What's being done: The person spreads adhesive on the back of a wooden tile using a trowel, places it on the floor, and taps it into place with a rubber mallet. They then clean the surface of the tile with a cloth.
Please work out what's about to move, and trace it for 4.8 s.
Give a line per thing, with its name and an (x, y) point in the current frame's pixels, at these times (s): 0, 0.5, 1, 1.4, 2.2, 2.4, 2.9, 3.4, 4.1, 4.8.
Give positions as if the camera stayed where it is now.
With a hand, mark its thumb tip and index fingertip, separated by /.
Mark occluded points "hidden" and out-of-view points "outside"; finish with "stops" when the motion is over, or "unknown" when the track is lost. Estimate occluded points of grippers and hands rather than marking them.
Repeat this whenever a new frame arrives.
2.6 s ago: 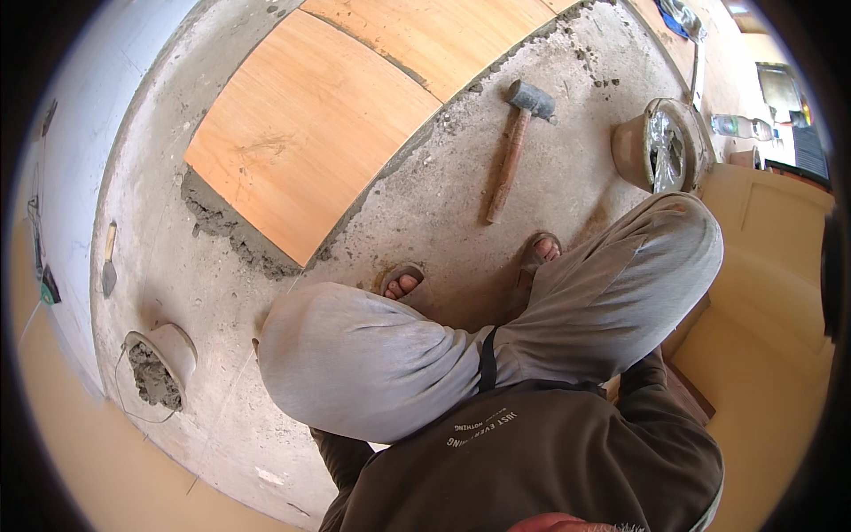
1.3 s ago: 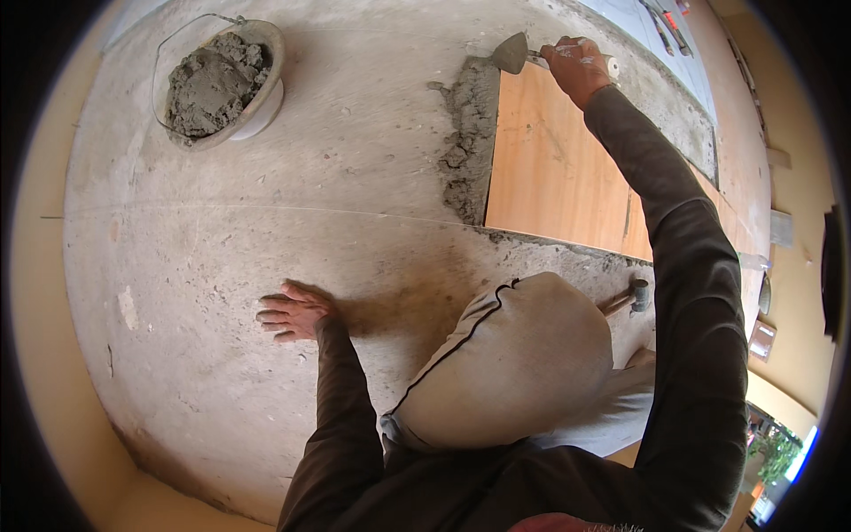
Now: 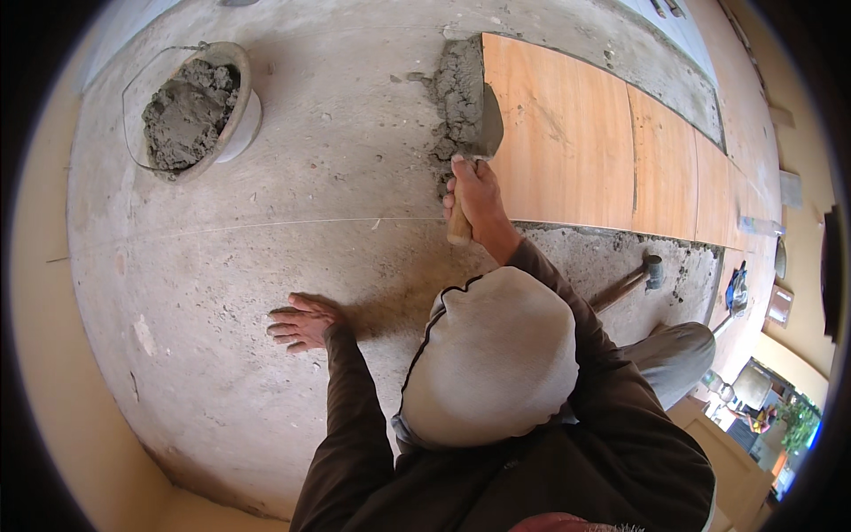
large wooden-handled trowel: (481, 144) (459, 100) (496, 134) (480, 205) (456, 132) (435, 127) (394, 99) (388, 102) (493, 100) (476, 204)
right hand: (454, 156)/(455, 167) (429, 105)/(439, 116) (472, 151)/(479, 165) (444, 235)/(456, 239) (475, 158)/(490, 153) (444, 122)/(454, 142) (397, 103)/(415, 122) (389, 113)/(389, 129) (505, 86)/(509, 105) (500, 213)/(499, 229)

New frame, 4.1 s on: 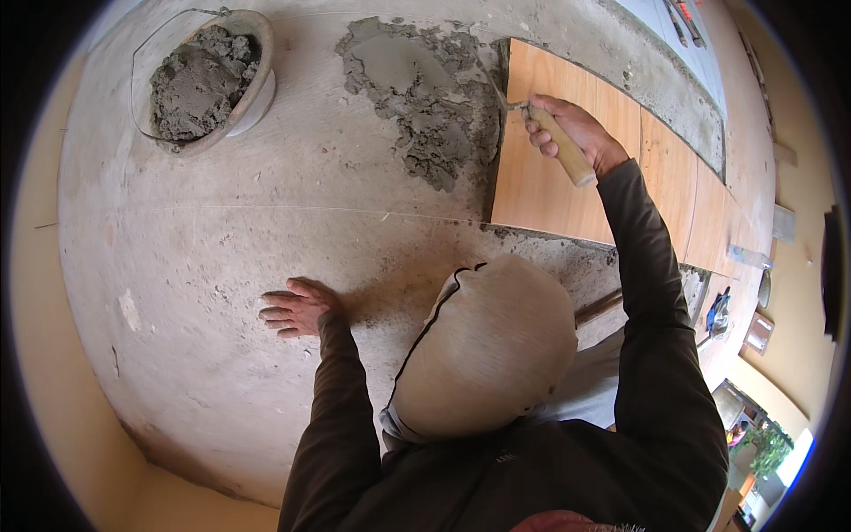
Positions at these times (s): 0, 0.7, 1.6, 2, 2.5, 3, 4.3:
large wooden-handled trowel: (516, 109) (483, 207) (483, 86) (433, 91) (445, 145) (473, 140) (652, 336)
right hand: (529, 97)/(531, 116) (507, 220)/(502, 234) (480, 81)/(470, 97) (440, 98)/(444, 117) (480, 154)/(486, 145) (479, 150)/(492, 154) (641, 356)/(639, 356)

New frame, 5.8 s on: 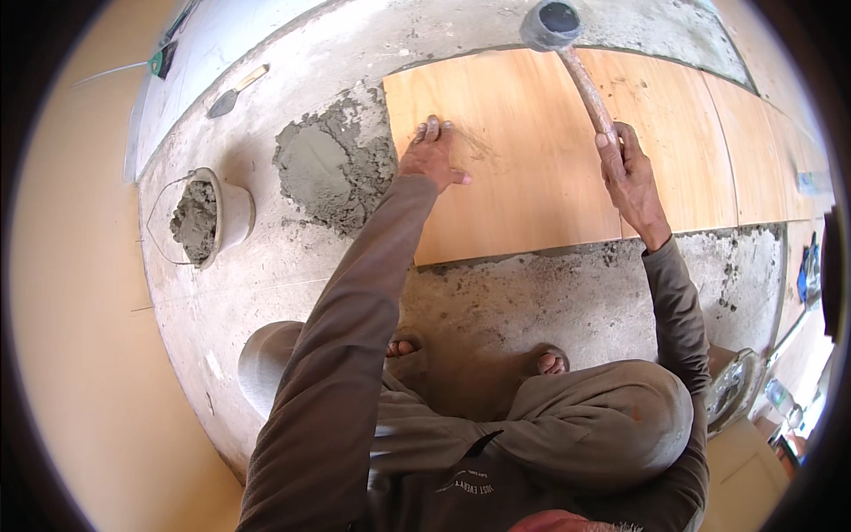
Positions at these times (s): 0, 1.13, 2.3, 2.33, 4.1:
rubber mallet: (578, 73) (506, 71) (582, 211) (569, 209) (541, 234)
left hand: (466, 184)/(445, 125) (470, 180)/(446, 124) (461, 175)/(450, 122) (455, 178)/(448, 124) (417, 209)/(443, 153)
right hand: (596, 143)/(601, 138) (526, 128)/(544, 136) (583, 252)/(593, 253) (575, 264)/(586, 264) (544, 293)/(558, 292)

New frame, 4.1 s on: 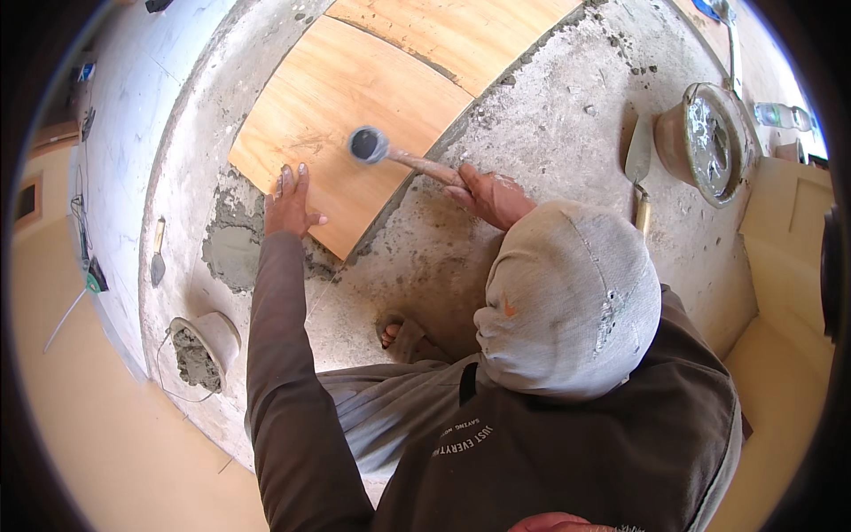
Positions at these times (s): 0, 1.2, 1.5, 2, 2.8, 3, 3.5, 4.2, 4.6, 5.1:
rubber mallet: (403, 158) (457, 67) (406, 40) (296, 73) (291, 121) (304, 120) (336, 121) (408, 116) (438, 110) (538, 129)
left hand: (317, 224)/(299, 170) (345, 178)/(314, 137) (344, 192)/(315, 146) (346, 187)/(318, 141) (348, 178)/(308, 171) (349, 179)/(311, 174) (345, 180)/(307, 173) (343, 186)/(302, 175) (341, 186)/(301, 172) (336, 190)/(301, 176)
right hand: (441, 198)/(457, 187) (488, 120)/(503, 116) (454, 85)/(473, 87) (353, 106)/(376, 96) (353, 140)/(370, 125) (356, 146)/(373, 132) (392, 154)/(411, 143) (453, 160)/(474, 159) (480, 162)/(496, 166) (550, 181)/(553, 196)

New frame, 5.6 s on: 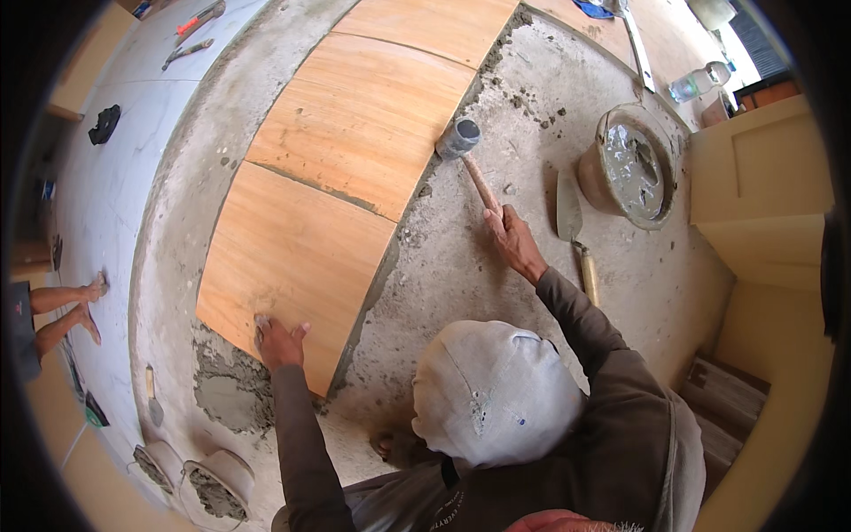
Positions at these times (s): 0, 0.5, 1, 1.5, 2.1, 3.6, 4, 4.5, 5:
large wooden-handled trowel: (574, 233) (574, 233) (574, 233) (574, 233) (574, 233) (574, 233) (569, 227) (448, 38) (356, 18)
rubber mallet: (472, 168) (477, 161) (494, 153) (473, 155) (304, 215) (503, 248) (486, 240) stops
right hand: (489, 214)/(499, 225) (494, 210)/(503, 223) (515, 209)/(515, 223) (506, 214)/(509, 221) (376, 227)/(374, 207) (541, 283)/(553, 276) (575, 258)/(586, 244) (481, 74)/(482, 50) (368, 24)/(371, 14)

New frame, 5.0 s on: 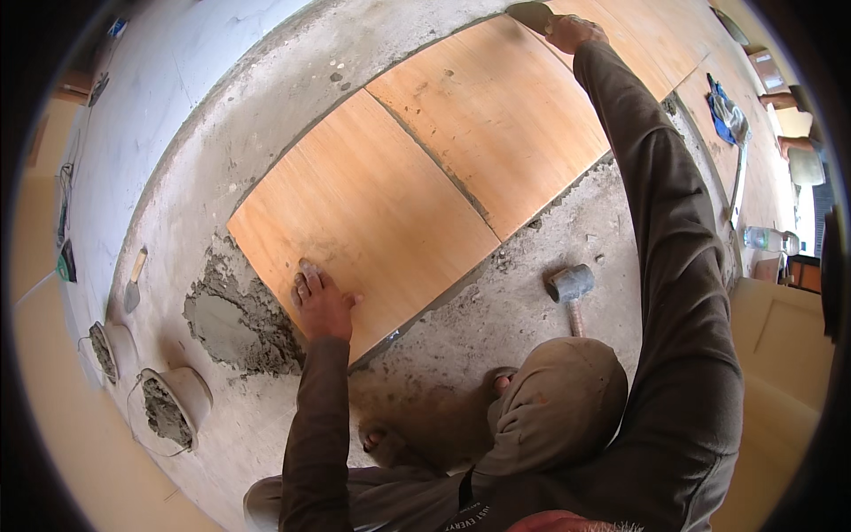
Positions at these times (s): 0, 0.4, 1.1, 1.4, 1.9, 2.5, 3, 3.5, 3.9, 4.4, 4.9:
large wooden-handled trowel: (537, 19) (551, 28) (608, 93) (674, 162) (787, 243) (747, 188) (732, 144) (705, 225) (685, 237) stops
blue and white cloth: (726, 113) (726, 113) (726, 113) (726, 113) (726, 113) (726, 113) (730, 124) (714, 126) (710, 129) (682, 142) (637, 60)
left hand: (357, 295)/(314, 268) (357, 294)/(313, 266) (358, 287)/(314, 259) (356, 282)/(316, 259) (431, 234)/(416, 211) (603, 275)/(604, 241) (593, 280)/(594, 244) (594, 282)/(594, 244) (599, 281)/(596, 246) (608, 275)/(600, 245) (605, 278)/(597, 250)
right hand: (547, 32)/(553, 23) (568, 42)/(568, 32) (631, 111)/(628, 99) (693, 178)/(694, 165) (783, 256)/(785, 271) (744, 208)/(747, 207) (732, 164)/(732, 152) (728, 262)/(713, 257) (700, 139)/(704, 133) (698, 123)/(702, 122) (617, 9)/outside

